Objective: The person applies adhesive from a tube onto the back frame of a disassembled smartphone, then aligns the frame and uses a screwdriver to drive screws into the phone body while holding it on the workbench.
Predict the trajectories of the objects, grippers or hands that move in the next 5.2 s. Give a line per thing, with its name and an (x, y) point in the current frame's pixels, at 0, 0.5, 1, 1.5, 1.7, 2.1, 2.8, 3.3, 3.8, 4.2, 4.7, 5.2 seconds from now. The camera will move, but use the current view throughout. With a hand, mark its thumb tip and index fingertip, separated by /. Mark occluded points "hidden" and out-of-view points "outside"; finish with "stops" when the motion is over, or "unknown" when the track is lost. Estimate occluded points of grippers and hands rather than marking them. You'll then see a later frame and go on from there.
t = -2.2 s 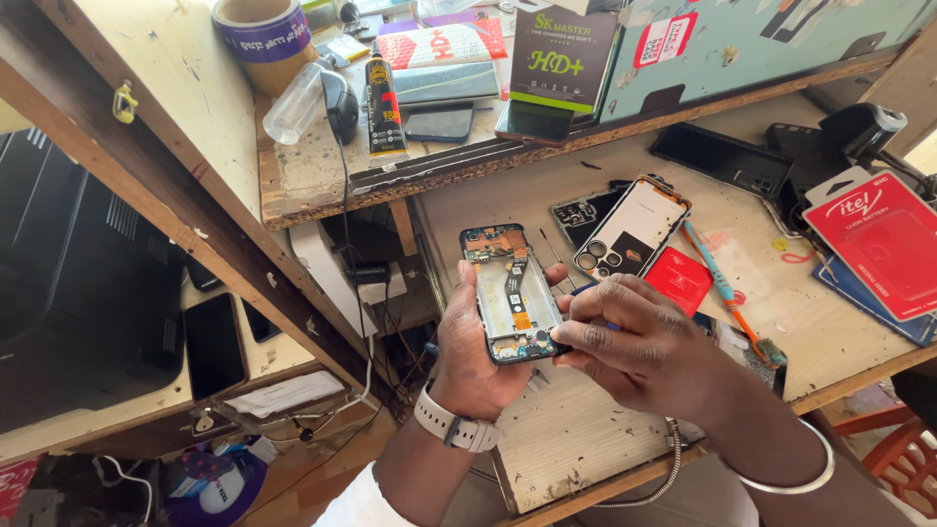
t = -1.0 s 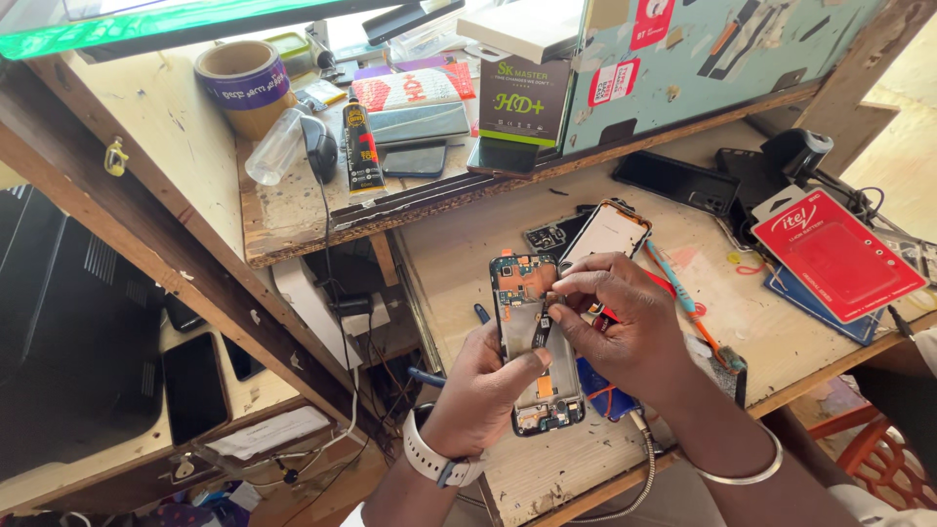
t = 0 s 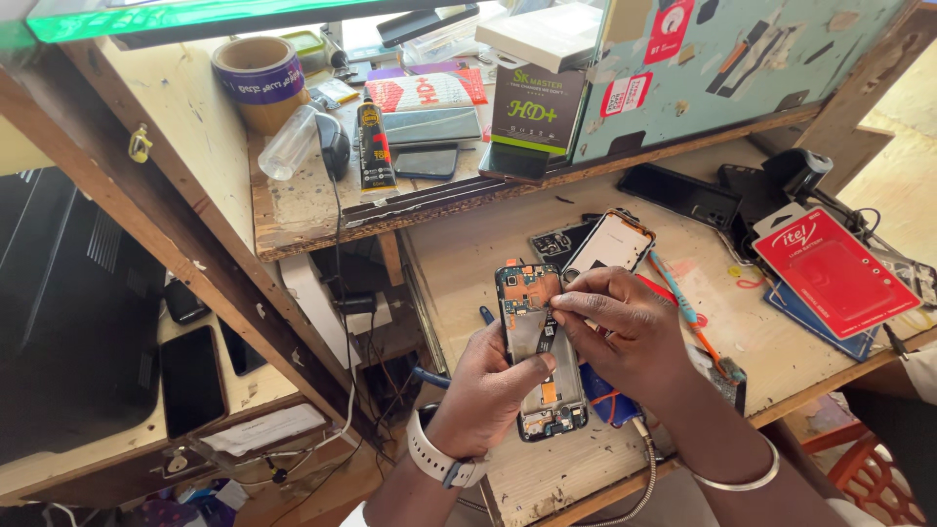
opened smartphone body: (540, 351) (543, 351) (538, 351) (531, 345) (528, 345) (525, 346) (521, 346) (516, 339) (521, 349) (520, 347) (497, 329) (519, 327)
left hand: (551, 361)/(559, 323) (554, 356)/(558, 322) (548, 354)/(549, 321) (546, 341)/(547, 324) (538, 343)/(540, 322) (536, 341)/(543, 323) (526, 331)/(530, 319) (519, 329)/(519, 309) (533, 337)/(533, 319) (525, 333)/(526, 313) (497, 312)/(494, 292) (496, 321)/(490, 291)
right hand: (559, 318)/(557, 300) (560, 317)/(556, 299) (554, 321)/(550, 302) (547, 334)/(535, 292) (544, 330)/(531, 305) (542, 329)/(534, 310) (556, 325)/(538, 308) (565, 328)/(551, 318) (562, 326)/(572, 345) (562, 354)/(572, 370) (561, 371)/(570, 345) (583, 367)/(610, 299)

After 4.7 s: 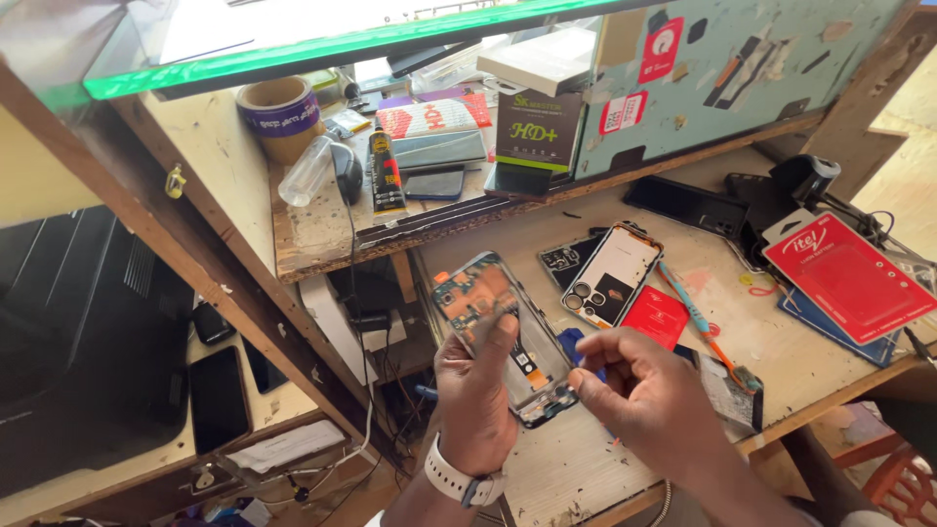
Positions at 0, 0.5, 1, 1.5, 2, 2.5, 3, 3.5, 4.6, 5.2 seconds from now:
opened smartphone body: (508, 341) (530, 339) (569, 364) (566, 394) (563, 415) (559, 388) (572, 355) (593, 416) (605, 455) (603, 452)
blue electric tool with orange band: (580, 351) (580, 351) (580, 351) (580, 351) (580, 351) (580, 351) (724, 313) (714, 298) stops
left hand: (507, 325)/(504, 305) (506, 334)/(500, 304) (508, 341)/(526, 358) (530, 377)/(537, 390) (542, 366)/(555, 387) (527, 338)/(552, 344) (546, 305)/(560, 319) (582, 355)/(589, 378) (603, 396)/(599, 421) (602, 387)/(592, 413)
right hand: (573, 383)/(583, 357) (596, 378)/(621, 310) (646, 349)/(633, 285) (633, 361)/(611, 289) (624, 388)/(602, 309) (605, 401)/(633, 341) (706, 332)/(745, 308) (690, 309)/(687, 295) (639, 378)/(637, 361) (635, 374)/(637, 359)

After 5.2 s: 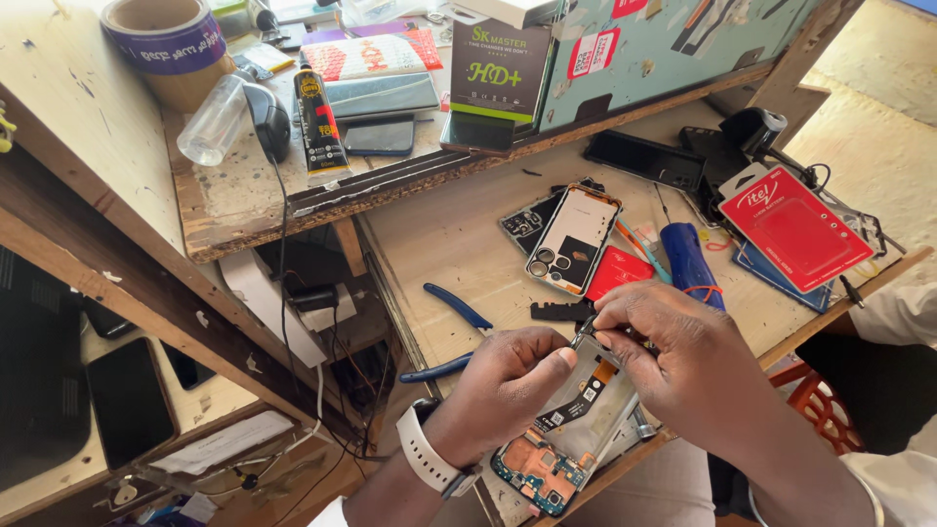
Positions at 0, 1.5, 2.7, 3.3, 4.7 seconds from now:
opened smartphone body: (577, 419) (563, 407) (595, 405) (594, 405) (597, 394)
left hand: (572, 354)/(562, 380) (557, 335)/(549, 364) (577, 367)/(561, 384) (585, 378)/(570, 390) (585, 385)/(575, 397)
right hand: (605, 339)/(607, 324) (589, 362)/(598, 314) (611, 363)/(624, 308) (610, 363)/(620, 314) (605, 378)/(621, 320)

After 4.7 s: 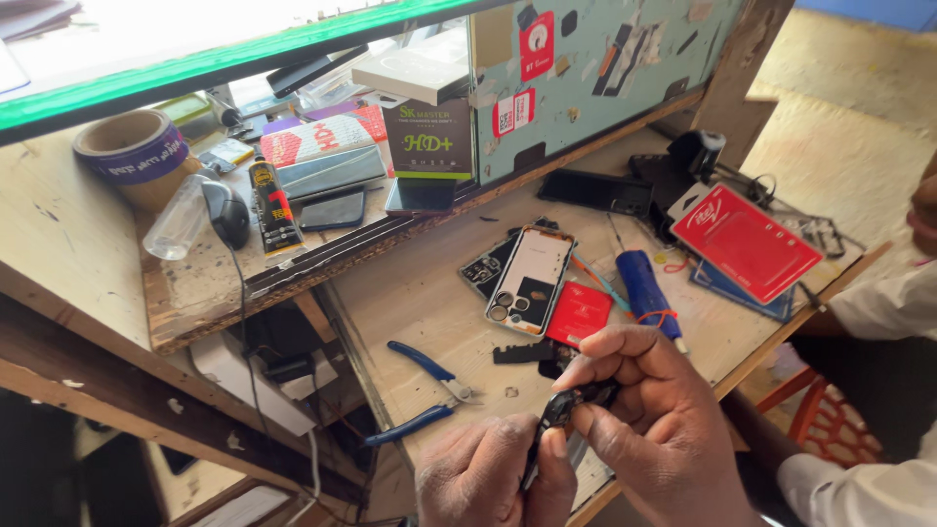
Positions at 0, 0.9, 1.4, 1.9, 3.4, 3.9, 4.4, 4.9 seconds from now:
opened smartphone body: (571, 432) (571, 434) (571, 445) (579, 459) (538, 409) (523, 413) (489, 402) (517, 426)
left hand: (553, 426)/(545, 439) (558, 432)/(552, 438) (552, 449)/(536, 449) (557, 473)/(540, 465) (493, 415)/(501, 386) (458, 425)/(463, 377) (464, 404)/(444, 352) (491, 427)/(435, 349)
right hand: (582, 413)/(590, 352) (597, 420)/(598, 345) (587, 455)/(581, 411) (594, 465)/(592, 423) (562, 419)/(561, 342) (591, 378)/(581, 331) (602, 401)/(616, 319) (596, 363)/(596, 280)

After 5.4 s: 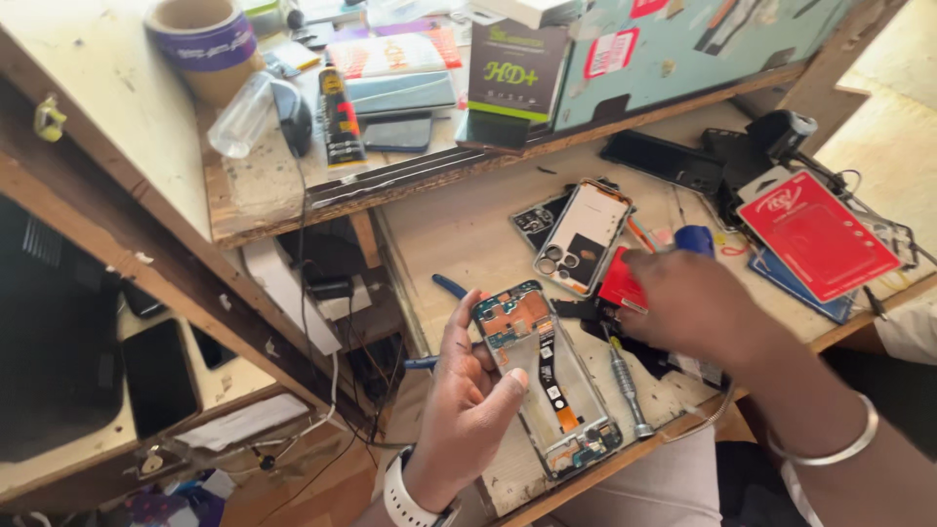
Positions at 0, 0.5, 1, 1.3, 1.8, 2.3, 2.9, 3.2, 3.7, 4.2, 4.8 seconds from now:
opened smartphone body: (546, 379) (533, 380) (536, 366) (542, 369) (550, 378) (556, 375) (560, 388) (555, 386) (519, 354) (486, 350) (495, 350)
red phone battery: (627, 280) (696, 276) (617, 398) (581, 390) (568, 390) (569, 392) (567, 403) (563, 399) (539, 362) (506, 360) (509, 360)
black plastic speaker cover strip: (578, 309) (578, 309) (578, 309) (578, 309) (578, 309) (578, 309) (578, 309) (578, 309) (578, 309) (578, 309) (588, 287)
left hand: (516, 375)/(476, 295) (505, 374)/(465, 293) (515, 380)/(465, 289) (522, 382)/(469, 288) (529, 386)/(480, 291) (533, 387)/(493, 292) (541, 397)/(492, 298) (532, 392)/(481, 297) (526, 378)/(495, 300) (488, 372)/(443, 301) (495, 368)/(452, 295)
right hand: (626, 323)/(631, 259) (735, 277)/(715, 257) (662, 429)/(655, 402) (617, 429)/(604, 406) (592, 443)/(582, 405) (574, 435)/(577, 341) (566, 335)/(550, 316) (561, 333)/(545, 312) (564, 390)/(569, 313) (599, 335)/(603, 303) (592, 297)/(582, 277)

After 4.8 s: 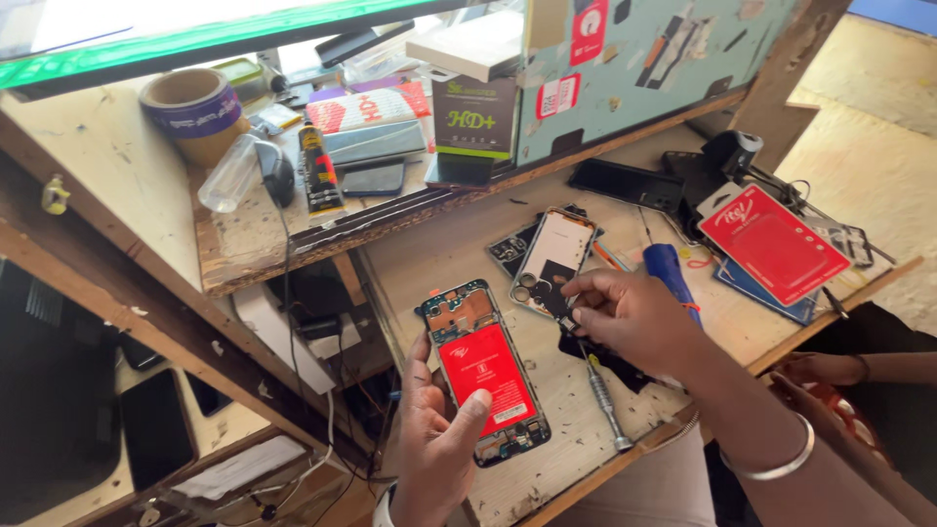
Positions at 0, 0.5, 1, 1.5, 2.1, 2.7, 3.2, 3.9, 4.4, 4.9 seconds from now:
opened smartphone body: (483, 373) (495, 369) (500, 368) (503, 361) (506, 360) (497, 350) (502, 349) (489, 362) (476, 365) (481, 368)
red phone battery: (488, 379) (498, 373) (503, 371) (509, 363) (511, 364) (503, 353) (507, 357) (493, 368) (477, 371) (482, 373)
black plastic speaker cover strip: (559, 305) (594, 314) (612, 307) (546, 407) (526, 419) (542, 398) (538, 401) (527, 417) (508, 418) (514, 423)
dark printed picture card: (581, 341) (581, 341) (581, 341) (581, 341) (581, 341) (581, 341) (581, 341) (581, 341) (595, 332) (613, 294)
left hand: (484, 391)/(439, 324) (490, 387)/(444, 318) (496, 390)/(433, 313) (508, 383)/(515, 349) (510, 386)/(520, 358) (525, 409)/(509, 341) (529, 425)/(511, 343) (506, 414)/(495, 349) (483, 413)/(451, 339) (483, 411)/(458, 341)
right hand: (576, 315)/(565, 297) (596, 332)/(582, 331) (606, 337)/(607, 261) (599, 422)/(572, 412) (568, 438)/(553, 415) (575, 402)/(571, 354) (578, 387)/(555, 381) (560, 403)/(544, 371) (619, 368)/(609, 325) (627, 344)/(629, 329)

